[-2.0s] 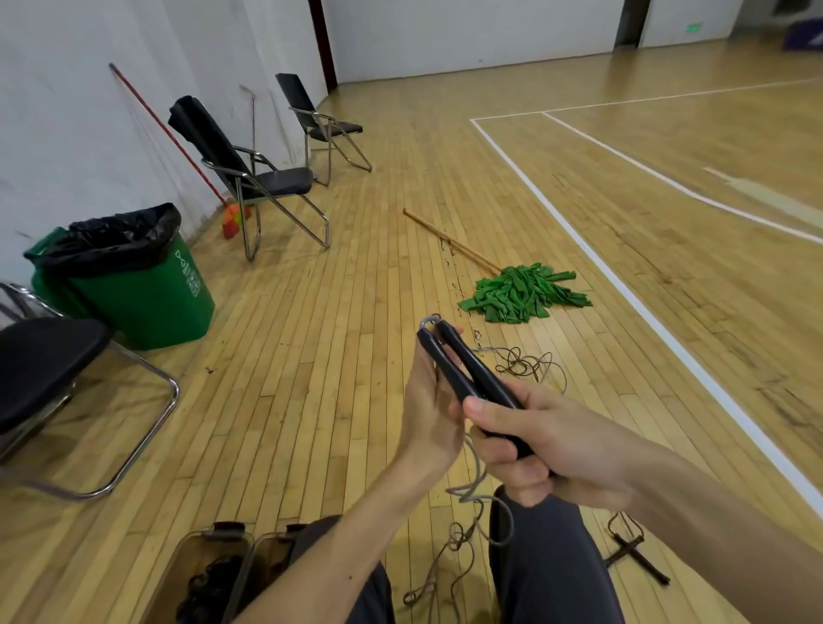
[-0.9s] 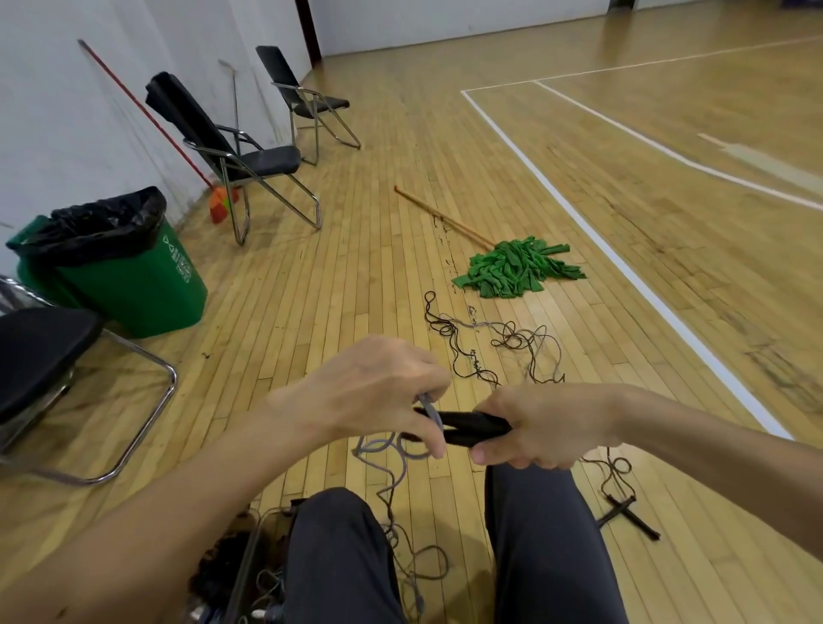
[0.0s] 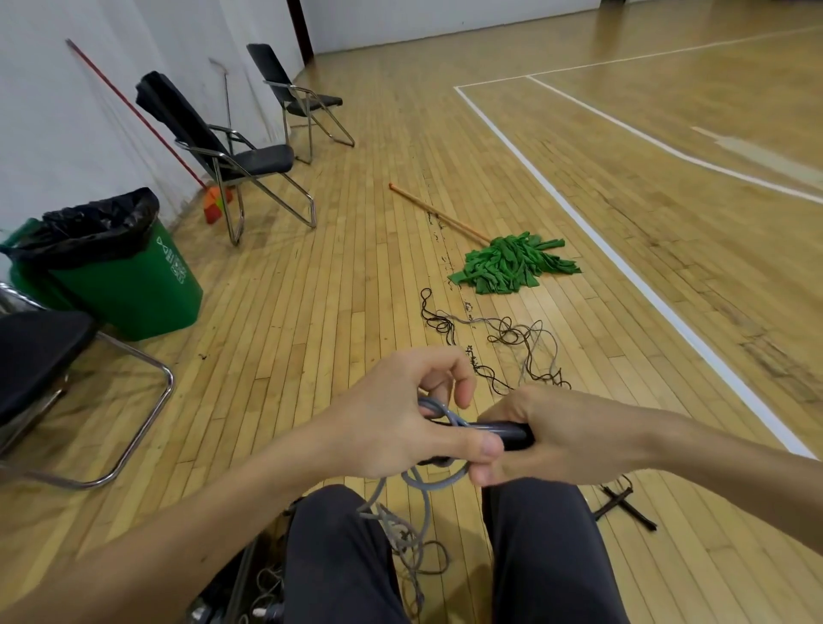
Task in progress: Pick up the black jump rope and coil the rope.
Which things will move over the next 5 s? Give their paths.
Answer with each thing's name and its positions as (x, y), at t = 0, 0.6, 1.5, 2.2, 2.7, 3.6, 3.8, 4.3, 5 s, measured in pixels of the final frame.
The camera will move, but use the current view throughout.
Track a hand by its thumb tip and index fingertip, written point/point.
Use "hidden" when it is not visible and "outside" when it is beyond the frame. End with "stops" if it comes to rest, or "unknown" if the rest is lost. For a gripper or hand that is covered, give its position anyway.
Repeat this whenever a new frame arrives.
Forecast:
gray jump rope with black handles: (478, 435) (473, 410) (487, 374) (450, 457) (459, 405) (491, 377) (501, 388) (454, 430) (402, 528)
left hand: (503, 442)/(464, 406) (471, 349)/(457, 396) (486, 395)/(460, 397) (480, 411)/(453, 392) (468, 384)/(448, 374) (441, 402)/(440, 425) (440, 409)/(435, 432) (429, 400)/(412, 388) (427, 432)/(421, 425)
right hand: (461, 478)/(509, 469) (471, 433)/(521, 454) (480, 378)/(520, 417) (449, 467)/(514, 481) (452, 460)/(487, 456) (478, 408)/(492, 412) (490, 419)/(503, 423) (444, 452)/(460, 465) (413, 571)/(451, 565)

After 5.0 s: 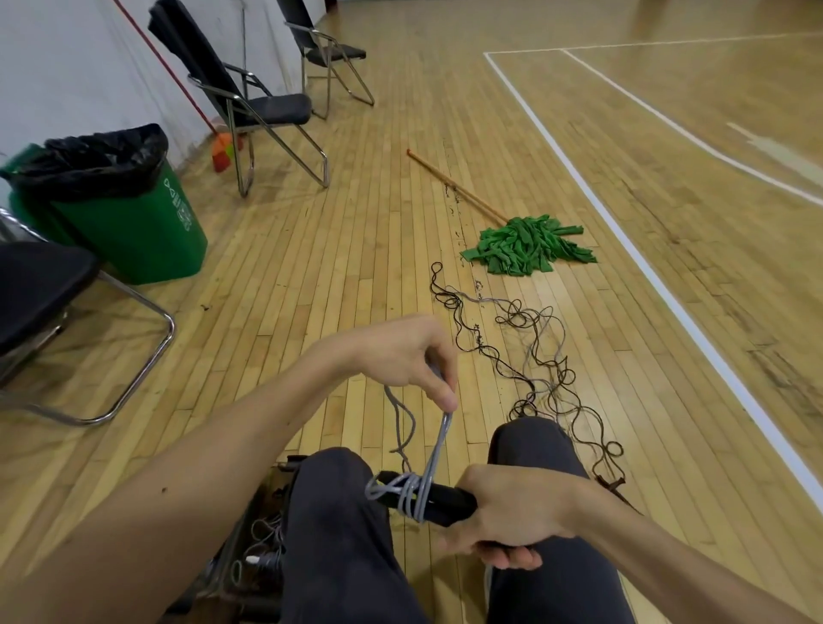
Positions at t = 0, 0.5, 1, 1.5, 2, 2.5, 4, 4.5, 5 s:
gray jump rope with black handles: (427, 499) (438, 456) (485, 367) (499, 367) (496, 371) (506, 353) (446, 404) (476, 367) (503, 357)
left hand: (458, 406)/(451, 398) (457, 427)/(449, 439) (472, 397)/(459, 439) (470, 406)/(468, 423) (462, 422)/(458, 436) (454, 392)/(457, 425) (465, 368)/(454, 395) (459, 375)/(455, 407) (467, 392)/(456, 424)
right hand: (435, 542)/(476, 541) (438, 503)/(476, 508) (471, 407)/(489, 422) (493, 401)/(491, 403) (496, 404)/(502, 403) (511, 371)/(515, 366) (454, 451)/(463, 454) (464, 410)/(455, 402) (495, 390)/(497, 393)

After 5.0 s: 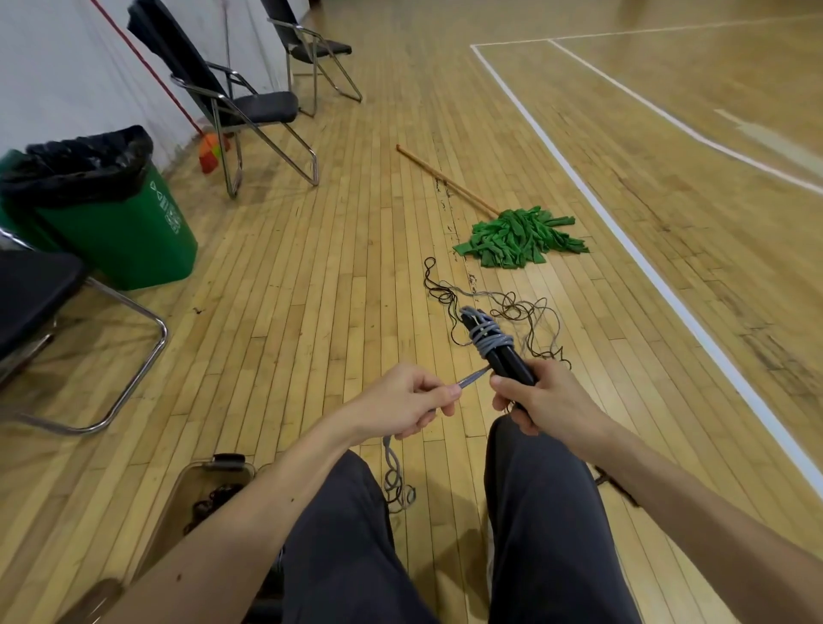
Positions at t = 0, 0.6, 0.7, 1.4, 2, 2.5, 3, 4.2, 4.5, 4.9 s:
gray jump rope with black handles: (496, 349) (498, 361) (496, 364) (446, 425) (418, 472) (403, 422) (467, 348) (479, 363) (444, 394) (420, 454)
left hand: (461, 385)/(451, 418) (464, 383)/(445, 389) (465, 377)/(441, 383) (450, 366)/(413, 335) (465, 390)/(443, 361) (469, 382)/(448, 391) (458, 378)/(446, 425) (463, 372)/(435, 362) (466, 348)/(428, 322) (469, 371)/(430, 333)
right hand: (489, 382)/(491, 385) (497, 390)/(502, 395) (495, 392)/(500, 395) (461, 453)/(477, 457) (448, 509)/(483, 513) (431, 478)/(459, 475) (474, 397)/(501, 414) (480, 391)/(490, 397) (450, 421)/(465, 426) (442, 484)/(471, 493)

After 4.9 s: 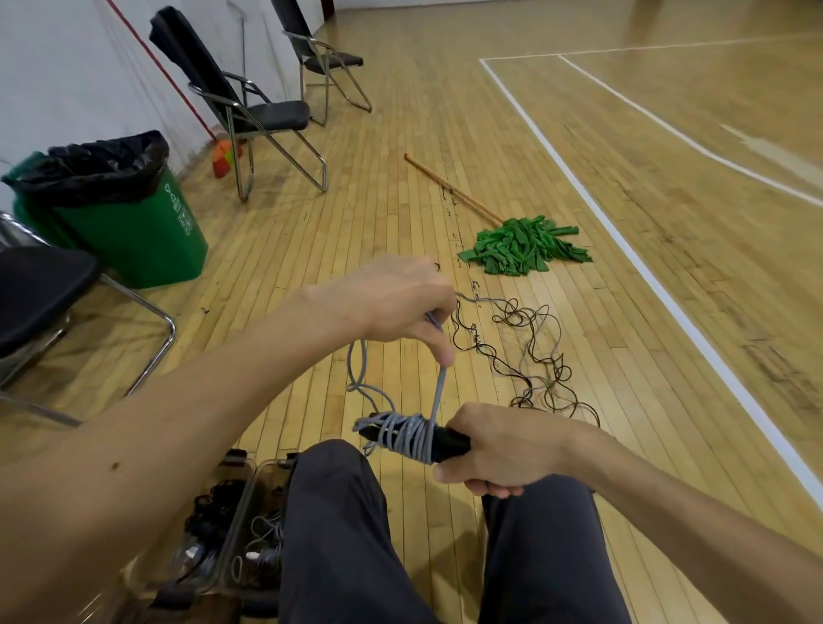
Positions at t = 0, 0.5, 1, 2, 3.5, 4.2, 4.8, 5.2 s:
gray jump rope with black handles: (414, 437) (412, 418) (443, 356) (490, 362) (392, 432) (463, 362) (456, 371) (456, 403)
left hand: (463, 360)/(426, 323) (457, 361)/(426, 371) (443, 377)/(419, 430) (440, 407)/(416, 410) (452, 390)/(423, 378) (446, 397)/(404, 427) (453, 390)/(428, 389) (484, 384)/(445, 352)
right hand: (435, 468)/(462, 476) (426, 462)/(438, 460) (445, 401)/(452, 409) (500, 395)/(503, 398) (413, 471)/(430, 474) (458, 402)/(462, 400) (452, 408)/(456, 411) (436, 426)/(434, 435)

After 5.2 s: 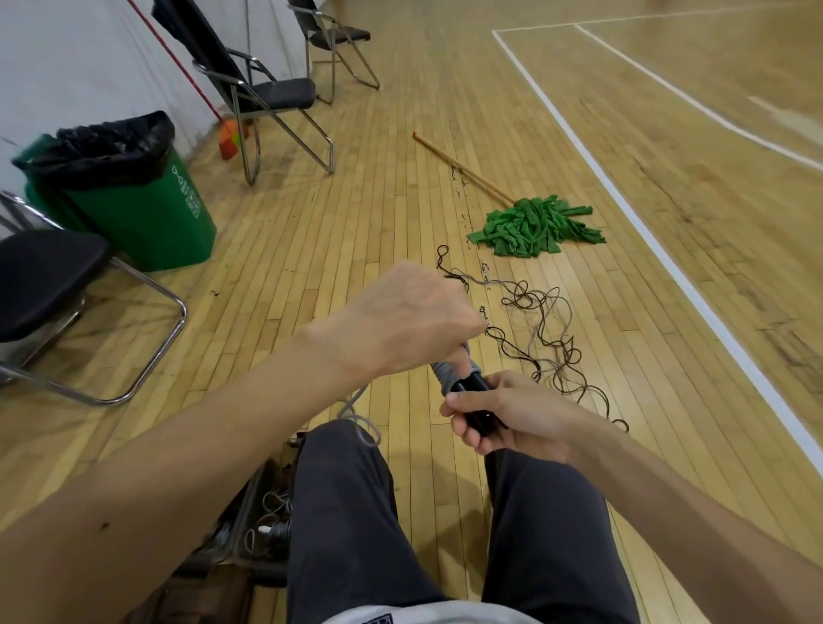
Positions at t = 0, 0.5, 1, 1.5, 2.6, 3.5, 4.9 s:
gray jump rope with black handles: (460, 382) (436, 389) (421, 440) (421, 363) (484, 355) (436, 455) (484, 369)
right hand: (440, 405)/(438, 414) (429, 432)/(435, 438) (429, 494)/(446, 500) (412, 416)/(408, 431) (481, 392)/(489, 394) (459, 495)/(478, 501) (472, 417)/(482, 429)

